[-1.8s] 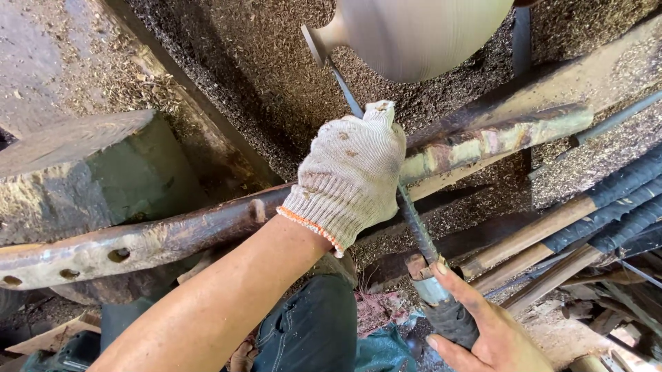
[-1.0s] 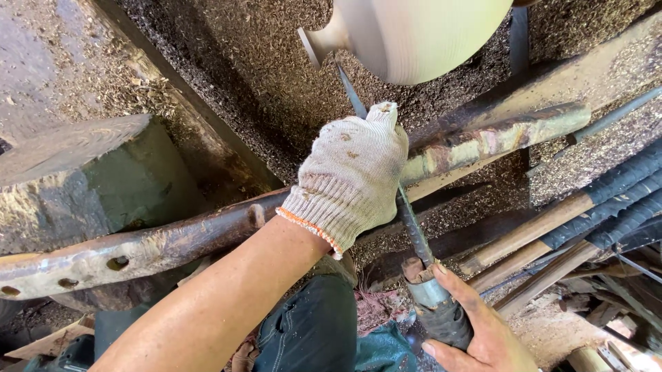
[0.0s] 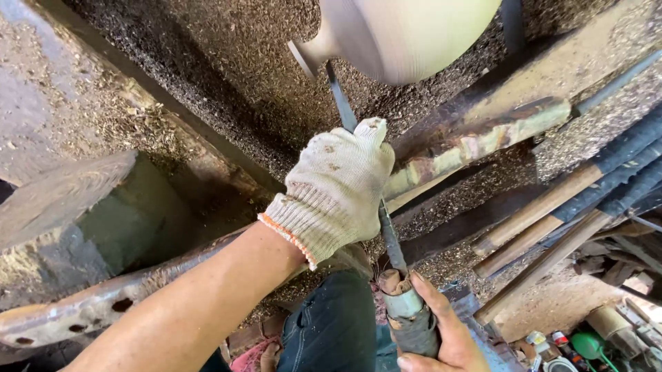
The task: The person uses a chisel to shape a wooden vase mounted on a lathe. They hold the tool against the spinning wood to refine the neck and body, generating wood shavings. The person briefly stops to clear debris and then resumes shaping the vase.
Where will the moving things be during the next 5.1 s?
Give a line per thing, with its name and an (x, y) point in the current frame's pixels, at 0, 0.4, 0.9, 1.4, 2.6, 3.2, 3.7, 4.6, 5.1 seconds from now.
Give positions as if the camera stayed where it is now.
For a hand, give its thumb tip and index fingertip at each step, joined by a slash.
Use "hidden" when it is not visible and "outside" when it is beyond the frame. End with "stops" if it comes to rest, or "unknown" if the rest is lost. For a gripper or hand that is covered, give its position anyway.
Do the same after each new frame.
left hand: (365, 206)/(370, 170) (364, 213)/(368, 169) (367, 212)/(370, 173) (363, 210)/(369, 172) (366, 213)/(373, 157) (366, 207)/(372, 150) (367, 210)/(369, 160) (361, 212)/(368, 173) (368, 200)/(372, 180)

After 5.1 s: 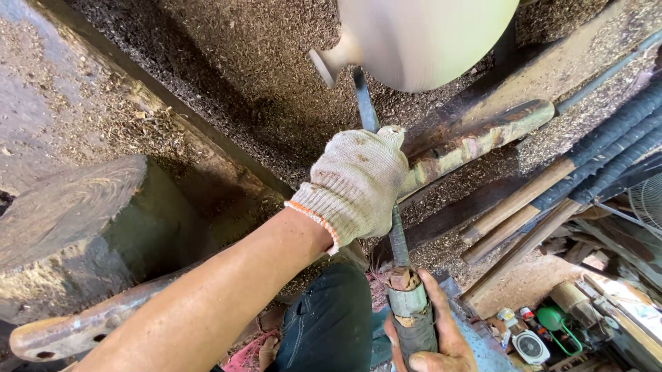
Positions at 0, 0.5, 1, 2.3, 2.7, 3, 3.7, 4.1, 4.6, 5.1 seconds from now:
long chisel with black-wrapped handle: (404, 285) (399, 285) (401, 287) (398, 297) (381, 290) (385, 287) (397, 315) (374, 313) (361, 300) (363, 293)
wooden tool rest bar with holes: (414, 178) (414, 178) (414, 178) (285, 253) (313, 223) (313, 223) (389, 174) (382, 180) stops
left hand: (376, 207)/(379, 188) (372, 200)/(423, 174) (383, 198)/(427, 180) (403, 191)/(422, 152) (338, 109)/(320, 21) (345, 87)/(302, 28) (361, 185)/(407, 154) (352, 180)/(375, 148) (339, 217)/(352, 146) (337, 218)/(351, 145)
right hand: (416, 360)/(419, 276) (409, 364)/(418, 277) (403, 369)/(425, 281) (419, 339)/(401, 318) (411, 322)/(406, 298) (424, 304)/(411, 290) outside/(413, 344) outside/(391, 316) outside/(386, 310) outside/(386, 304)

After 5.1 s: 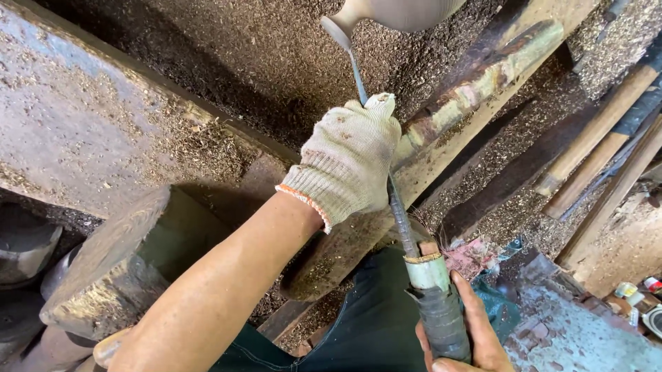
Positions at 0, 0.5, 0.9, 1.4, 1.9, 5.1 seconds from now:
left hand: (381, 193)/(377, 123) (381, 181)/(379, 123) (386, 177)/(380, 119) (382, 182)/(380, 118) (384, 178)/(384, 137) (310, 82)/(308, 64)
right hand: (433, 362)/(453, 277) (437, 354)/(455, 273) (434, 353)/(452, 269) (472, 293)/(440, 277) (471, 292)/(446, 267) unknown

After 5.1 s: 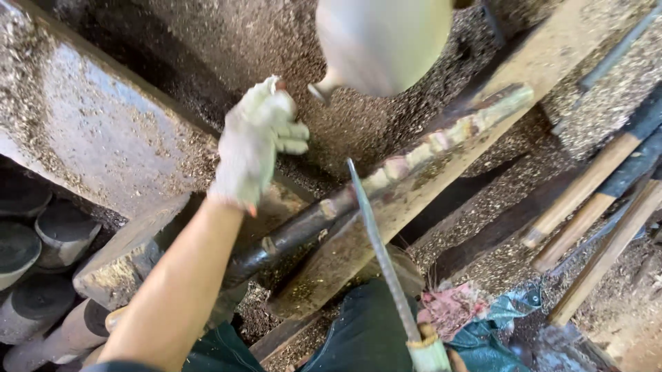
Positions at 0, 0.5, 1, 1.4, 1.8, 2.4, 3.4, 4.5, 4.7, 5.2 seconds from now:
long chisel with black-wrapped handle: hidden hidden hidden outside outside outside outside outside (530, 309) (409, 260)
wooden tool rest bar with holes: (316, 217) (316, 217) (316, 217) (316, 217) (316, 217) (304, 227) (281, 215) (295, 222) (295, 214) (286, 210)
left hand: (292, 107)/(295, 92) (275, 84)/(299, 92) (334, 109)/(315, 84) (337, 105)/(303, 60) (367, 97)/(297, 14) (281, 266)/(256, 221) (283, 248)/(259, 212) (275, 255)/(273, 212) (278, 243)/(273, 207) (370, 165)/(423, 137)

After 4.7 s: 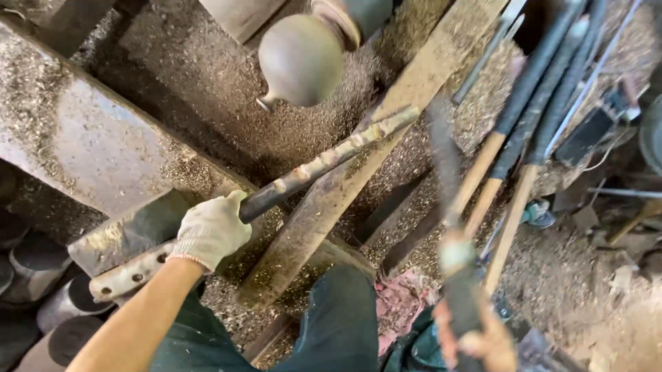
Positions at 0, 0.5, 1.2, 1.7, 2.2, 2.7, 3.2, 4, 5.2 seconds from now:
long chisel with black-wrapped handle: (456, 253) (356, 230) (348, 216) (361, 219) (368, 219) (360, 217) (349, 218) (350, 219) (376, 215)
wooden tool rest bar with holes: (259, 203) (247, 186) (240, 179) stops
left hand: (246, 225)/(241, 200) (309, 154)/(342, 128) (325, 140)/(326, 135) (322, 149)/(322, 134) (323, 154)/(318, 137) (319, 156)/(318, 136) (321, 147)/(322, 133) (321, 147)/(321, 129) (325, 164)/(319, 144)
right hand: (468, 348)/(455, 299) (369, 307)/(380, 243) (352, 287)/(370, 227) (379, 283)/(383, 225) (393, 277)/(389, 221) (375, 281)/(382, 222) (351, 289)/(370, 231) (357, 297)/(375, 240) (419, 275)/(409, 225)

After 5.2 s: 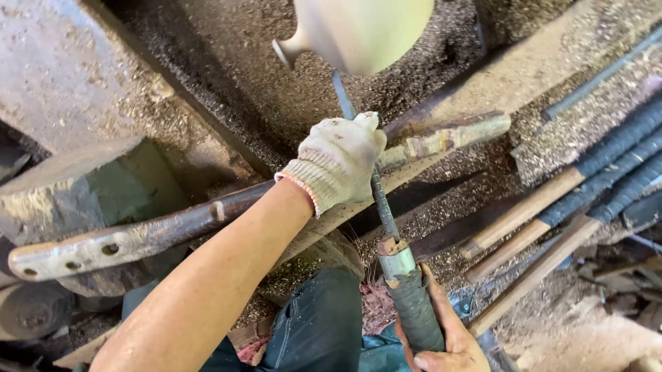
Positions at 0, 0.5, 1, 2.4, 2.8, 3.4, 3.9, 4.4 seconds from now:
long chisel with black-wrapped handle: (394, 256) (377, 255) (360, 248) (360, 243) (376, 245) (392, 247) (380, 251) (652, 276)
left hand: (359, 183)/(361, 153) (361, 172)/(368, 146) (360, 162)/(372, 141) (363, 159)/(375, 138) (364, 155)/(368, 137) (361, 176)/(360, 148) (366, 170)/(368, 150) (338, 199)/(336, 153)
right hand: (423, 362)/(426, 277) (374, 365)/(406, 277) (339, 359)/(383, 284) (336, 350)/(380, 274) (375, 361)/(401, 278) (410, 349)/(423, 265) (379, 369)/(403, 281) outside/(583, 359)

